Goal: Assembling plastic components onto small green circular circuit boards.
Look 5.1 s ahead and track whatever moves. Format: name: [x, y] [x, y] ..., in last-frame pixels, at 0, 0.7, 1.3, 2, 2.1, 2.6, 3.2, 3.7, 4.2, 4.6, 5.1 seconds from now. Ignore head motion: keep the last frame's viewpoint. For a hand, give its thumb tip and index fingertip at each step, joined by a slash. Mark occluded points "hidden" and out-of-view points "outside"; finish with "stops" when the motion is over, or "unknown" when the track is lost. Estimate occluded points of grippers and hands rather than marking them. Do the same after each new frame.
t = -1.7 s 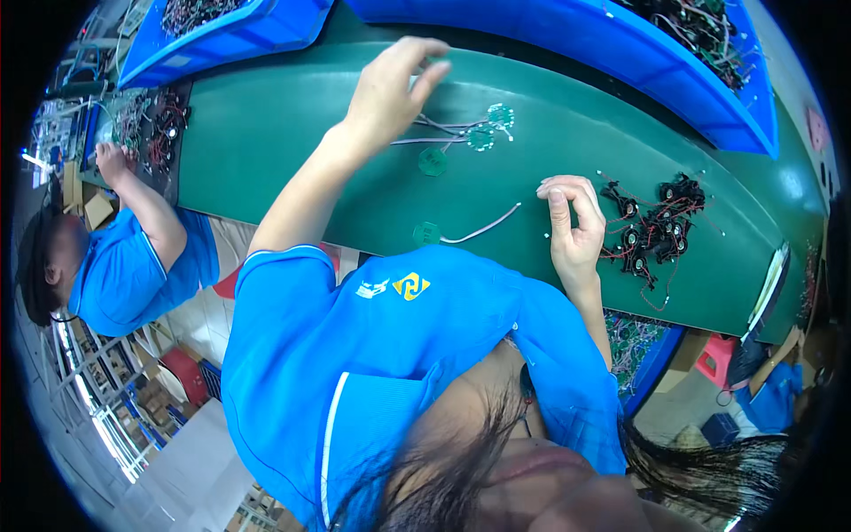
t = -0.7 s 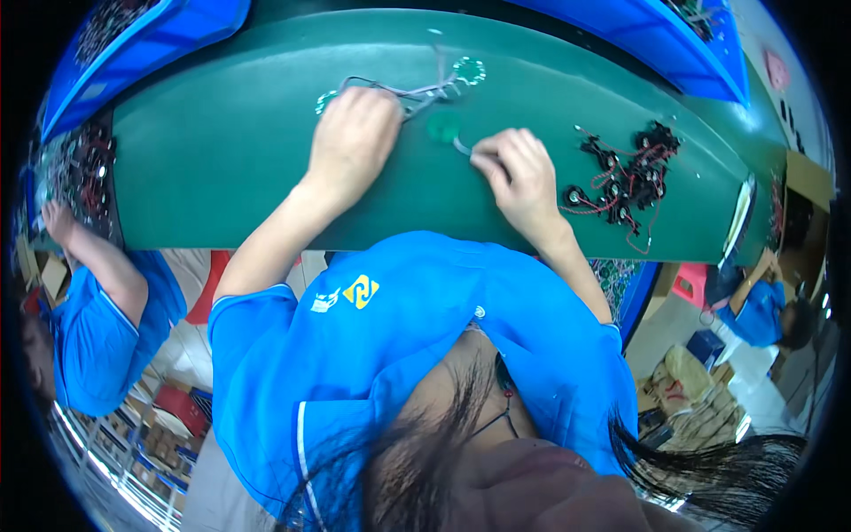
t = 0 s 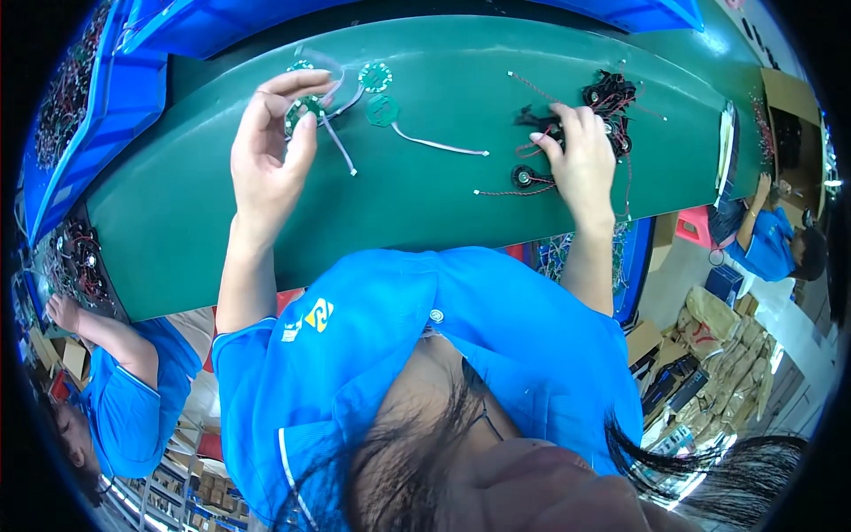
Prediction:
round green circuit board with ribbon cable: [306, 113] [390, 136] [349, 127] [361, 96] [347, 92] [385, 114] [378, 111] [393, 126] [396, 120] [386, 116] [396, 119]
black plastic component with red wire: [545, 124] [561, 91] [502, 47] [434, 89] [420, 95] [441, 115] [457, 90] [471, 52] [450, 62] [446, 84] [441, 77]
left hand: [318, 114]/[312, 104] [382, 149]/[380, 133] [337, 130]/[352, 119] [349, 118]/[357, 105] [331, 108]/[340, 93] [365, 133]/[374, 127] [362, 121]/[366, 120] [380, 133]/[387, 128] [382, 133]/[388, 110] [372, 126]/[375, 103] [384, 134]/[386, 108]
right hand: [539, 134]/[557, 115] [550, 100]/[560, 78] [478, 61]/[499, 33] [435, 81]/[423, 74] [426, 89]/[411, 83] [456, 117]/[439, 107] [444, 87]/[452, 66] [460, 55]/[470, 30] [443, 61]/[444, 42] [439, 88]/[439, 68] [436, 74]/[432, 58]

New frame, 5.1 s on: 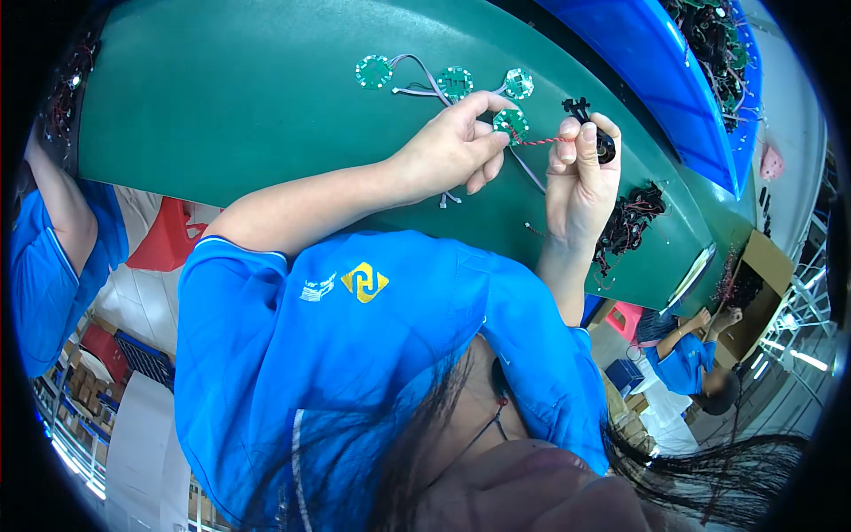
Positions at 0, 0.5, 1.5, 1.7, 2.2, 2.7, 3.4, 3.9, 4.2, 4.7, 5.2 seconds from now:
round green circuit board with ribbon cable: [511, 126] [511, 124] [506, 112] [508, 102] [500, 106] [496, 98] [494, 103] [495, 104] [492, 99] [488, 97] [509, 111]
black plastic component with red wire: [594, 136] [605, 144] [552, 129] [553, 115] [544, 128] [538, 133] [537, 124] [537, 124] [528, 125] [524, 124] [556, 131]
left hand: [507, 136]/[513, 113] [510, 134]/[517, 110] [510, 136]/[521, 115] [504, 115]/[513, 95] [500, 106]/[508, 91] [490, 110]/[497, 87] [481, 124]/[505, 91] [481, 125]/[509, 92] [477, 122]/[502, 86] [478, 117]/[502, 79] [497, 131]/[522, 102]
right hand: [596, 133]/[595, 116] [593, 132]/[608, 127] [511, 119]/[546, 113] [523, 100]/[542, 94] [525, 118]/[536, 113] [519, 120]/[530, 122] [524, 107]/[526, 111] [517, 107]/[523, 112] [509, 106]/[518, 110] [506, 104]/[519, 107] [536, 123]/[548, 113]

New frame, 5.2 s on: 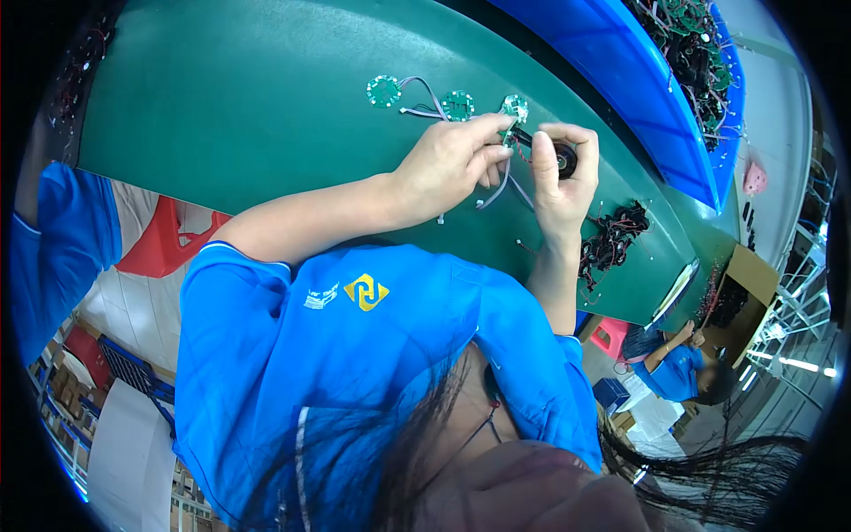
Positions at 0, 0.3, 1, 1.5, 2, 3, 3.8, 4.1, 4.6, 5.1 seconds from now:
round green circuit board with ribbon cable: [509, 134] [515, 128] [516, 175] [514, 142] [527, 126] [512, 132] [518, 136] [516, 138] [512, 117] [521, 142]
black plastic component with red wire: [551, 153] [546, 153] [538, 201] [546, 141] [558, 109] [537, 122] [535, 110] [534, 115] [531, 103] [546, 138]
left hand: [497, 152]/[521, 126] [509, 150]/[518, 140] [499, 171]/[477, 180] [511, 125]/[498, 144] [514, 116]/[511, 133] [508, 123]/[497, 137] [512, 131]/[499, 144] [509, 133]/[497, 144] [504, 120]/[496, 129] [516, 132]/[502, 146]
right hand: [533, 146]/[544, 137] [530, 149]/[537, 120] [528, 166]/[524, 156] [550, 177]/[545, 175] [536, 173]/[532, 162] [564, 175]/[565, 168] [561, 145]/[557, 145] [554, 134]/[555, 134] [532, 143]/[542, 133] [535, 143]/[546, 133]

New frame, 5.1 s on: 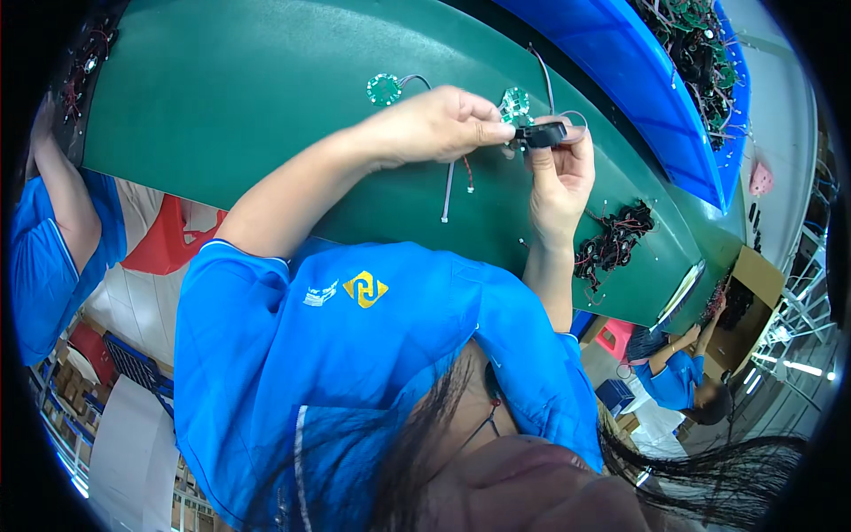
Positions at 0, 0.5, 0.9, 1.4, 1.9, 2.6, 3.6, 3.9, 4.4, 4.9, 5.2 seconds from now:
round green circuit board with ribbon cable: [516, 138] [511, 130] [511, 124] [517, 113] [523, 113] hidden hidden hidden hidden hidden hidden
black plastic component with red wire: [541, 134] [535, 104] [537, 106] [517, 78] [516, 73] hidden hidden hidden hidden hidden hidden
round green circuit board with ribbon cable: hidden hidden hidden hidden hidden [458, 105] [458, 105] [458, 105] [440, 74] [517, 109] [537, 151]
black plastic component with red wire: hidden hidden hidden hidden hidden hidden hidden hidden hidden [593, 176] [613, 168]
left hand: [509, 128]/[496, 143] [505, 124]/[495, 148] [505, 117]/[502, 142] [496, 104]/[502, 124] [498, 101]/[510, 130] unknown
right hand: [530, 140]/[541, 129] [522, 136]/[527, 140] [515, 133]/[520, 130] [520, 126]/[525, 104] [533, 136]/[530, 128] [503, 171]/[503, 166] [504, 169]/[501, 165] [499, 173]/[495, 170] [609, 230]/[610, 225] [600, 213]/[608, 212] [630, 220]/[635, 217]

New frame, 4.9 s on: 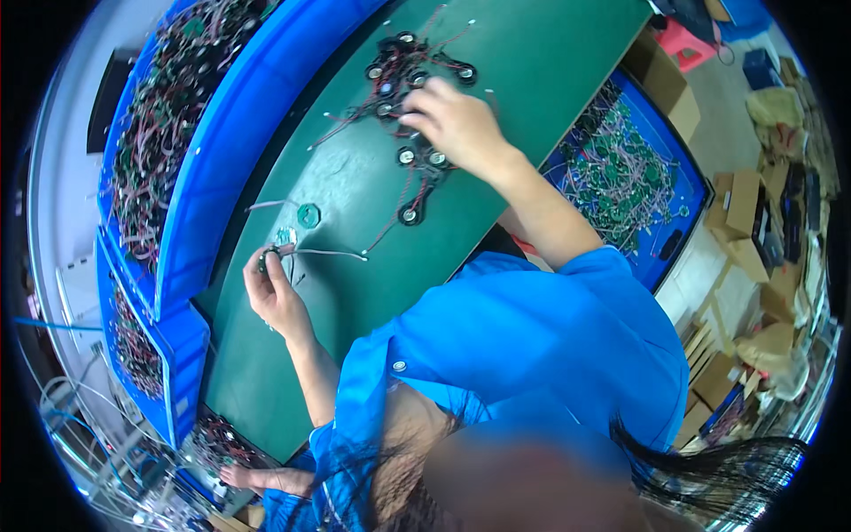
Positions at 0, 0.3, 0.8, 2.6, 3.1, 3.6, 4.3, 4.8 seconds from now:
round green circuit board with ribbon cable: [271, 258] [310, 231] [319, 226] [319, 224] [317, 225] [330, 219] [323, 224] [324, 222]
black plastic component with red wire: [386, 109] [358, 104] [356, 127] stops
left hand: [271, 257]/[268, 248] [316, 229]/[314, 217] [326, 222]/[323, 211] [322, 219]/[320, 210] [322, 220]/[320, 212] [337, 216]/[329, 205] [328, 218]/[324, 207] [328, 216]/[325, 207]
right hand: [409, 121]/[412, 106] [392, 101]/[393, 89] [615, 108]/[624, 106] [616, 132]/[617, 122] [612, 118]/[617, 117] [679, 100]/[678, 102] [606, 134]/[631, 122] [602, 172]/[612, 163]

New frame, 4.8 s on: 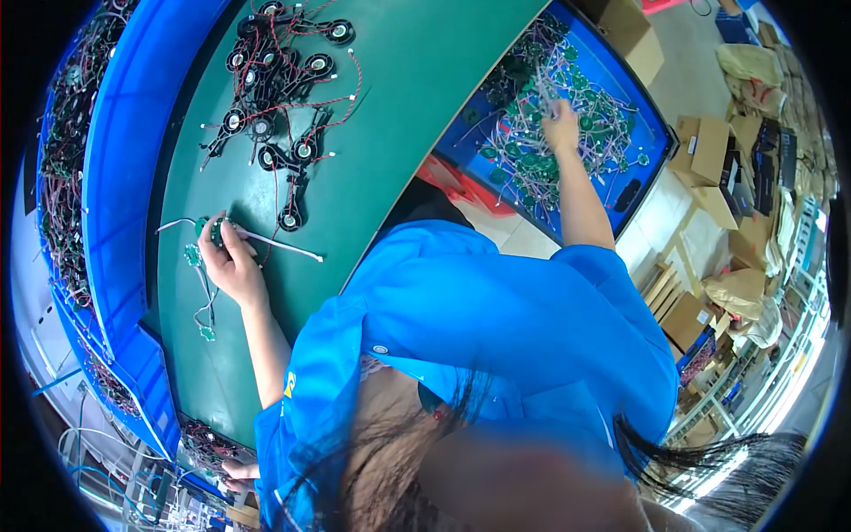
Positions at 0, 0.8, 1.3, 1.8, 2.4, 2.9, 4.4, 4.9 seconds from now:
round green circuit board with ribbon cable: [222, 233] [229, 242] [238, 234] [286, 267] [276, 261] [218, 313] [224, 261] [225, 261]
bunch of green circuit boards with cables: [548, 93] [689, 134] [737, 104] [119, 291] [196, 339] stops
black plastic component with red wire: hidden hidden hidden hidden hidden hidden [253, 189] [144, 207]
left hand: [225, 226]/[222, 215] [230, 235]/[228, 221] [241, 232]/[239, 218] [292, 272]/[283, 261] [280, 266]/[280, 258] [217, 310]/[214, 301] [222, 268]/[227, 251] [223, 267]/[230, 254]
right hand: [544, 117]/[557, 107] [712, 136]/[720, 132] [762, 121]/[770, 113] [99, 279]/[64, 231] [163, 317]/[153, 309] [173, 252]/[170, 249] [276, 201]/[237, 188] [112, 219]/[106, 182]

